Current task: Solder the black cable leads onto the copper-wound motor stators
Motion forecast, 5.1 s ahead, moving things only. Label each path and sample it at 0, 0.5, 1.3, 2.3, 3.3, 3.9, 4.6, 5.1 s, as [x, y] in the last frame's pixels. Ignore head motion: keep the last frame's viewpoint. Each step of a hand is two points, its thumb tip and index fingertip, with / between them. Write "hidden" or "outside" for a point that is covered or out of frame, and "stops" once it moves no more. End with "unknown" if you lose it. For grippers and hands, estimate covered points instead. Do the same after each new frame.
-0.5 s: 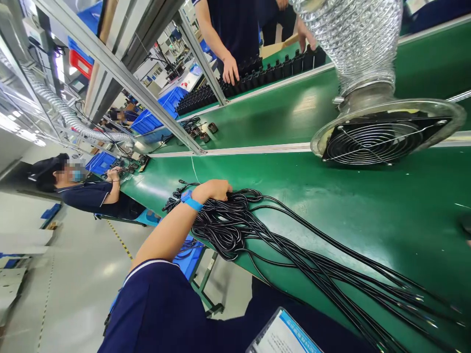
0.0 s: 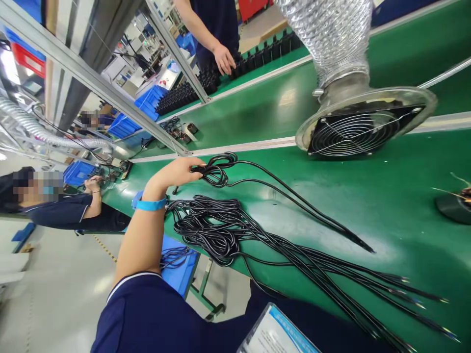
soldering iron: hidden hidden [419, 240] [409, 235] [438, 233] outside [469, 244] outside
pair of bundled black cables: [219, 171] [226, 178] [228, 177] [228, 177] [228, 178] [231, 178] stops
copper-wound motor stator: [456, 205] [456, 205] [368, 217] [367, 217] [391, 212] [402, 207] stops
thin silver solder wire: [220, 171] [276, 168] [246, 166] [260, 177] [267, 175] [273, 165] [268, 172] [263, 186]
left hand: [199, 174]/[206, 167] [319, 214]/[324, 207] [339, 199]/[334, 208] [345, 211]/[341, 218] [348, 238]/[352, 235] [363, 223]/[353, 225] [374, 217]/[357, 235] [389, 224]/[366, 223]

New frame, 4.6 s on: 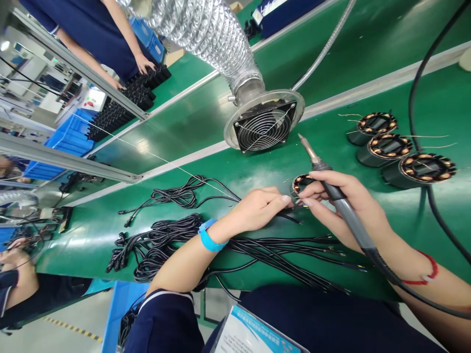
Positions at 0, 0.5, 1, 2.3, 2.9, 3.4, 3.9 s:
soldering iron: [342, 203] [344, 201] [372, 213] [359, 211] [361, 210] [362, 200] [327, 193]
thin silver solder wire: [206, 183] [202, 201] [202, 203] [202, 202] [203, 201] [203, 201] [200, 199]
left hand: [293, 198]/[289, 215] [301, 201]/[290, 205] [280, 189]/[277, 192] [280, 186]/[276, 190] stops
right hand: [305, 199]/[305, 177] [306, 195]/[308, 173] [337, 203]/[330, 197] [325, 203]/[319, 197] [327, 204]/[323, 193] [315, 188]/[309, 163] [300, 186]/[298, 160]

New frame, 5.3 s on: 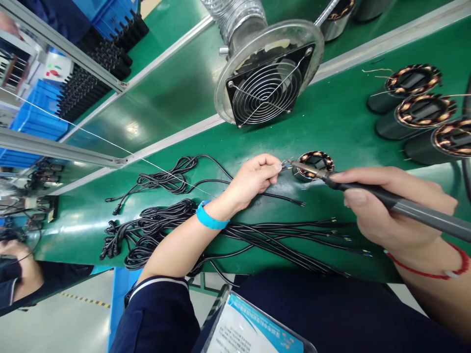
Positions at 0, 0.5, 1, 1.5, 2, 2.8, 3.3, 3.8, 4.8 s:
soldering iron: [389, 200] [394, 200] [379, 194] [336, 181] [390, 204] [391, 200] [392, 198] [399, 176] [333, 160]
right hand: [343, 184]/[331, 181] [350, 183]/[335, 180] [328, 182]/[330, 161] [301, 173]/[297, 143] [342, 188]/[330, 176] [345, 187]/[328, 178] [347, 187]/[343, 168] [334, 159]/[327, 125] [300, 164]/[301, 136]

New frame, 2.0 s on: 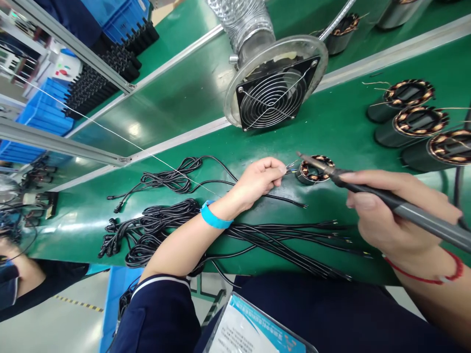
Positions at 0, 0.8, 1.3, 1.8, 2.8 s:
soldering iron: [390, 203] [391, 201] [391, 199] [398, 177] [335, 164]
right hand: [345, 189]/[334, 177] [347, 188]/[332, 180] [350, 188]/[346, 170] [337, 161]/[332, 130] [303, 167]/[305, 140]

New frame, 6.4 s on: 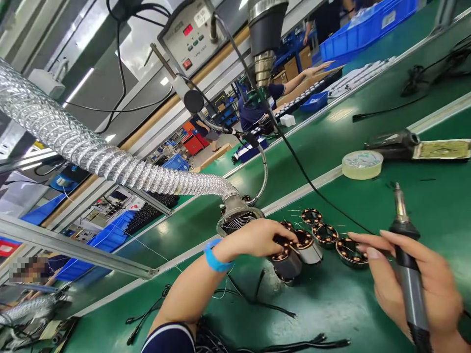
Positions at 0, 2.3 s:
soldering iron: [409, 275] [368, 260]
pair of copper-wound stators: [295, 254] [299, 230]
right hand: [360, 246]/[366, 235] [332, 249]/[334, 238]

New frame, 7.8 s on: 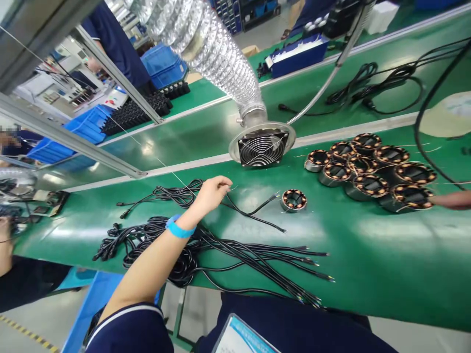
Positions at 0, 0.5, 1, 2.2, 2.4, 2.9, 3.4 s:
soldering iron: [400, 186] [320, 217] [300, 204] [342, 233] [338, 234] [334, 236] [332, 236]
pair of bundled black cables: [180, 194] [180, 194] [183, 194] [187, 194] stops
thin silver solder wire: [188, 186] [209, 183] [212, 188] [204, 200] stops
left hand: [227, 184]/[230, 183] [260, 196]/[260, 198] [274, 200]/[273, 201] [275, 208]/[271, 211] stops

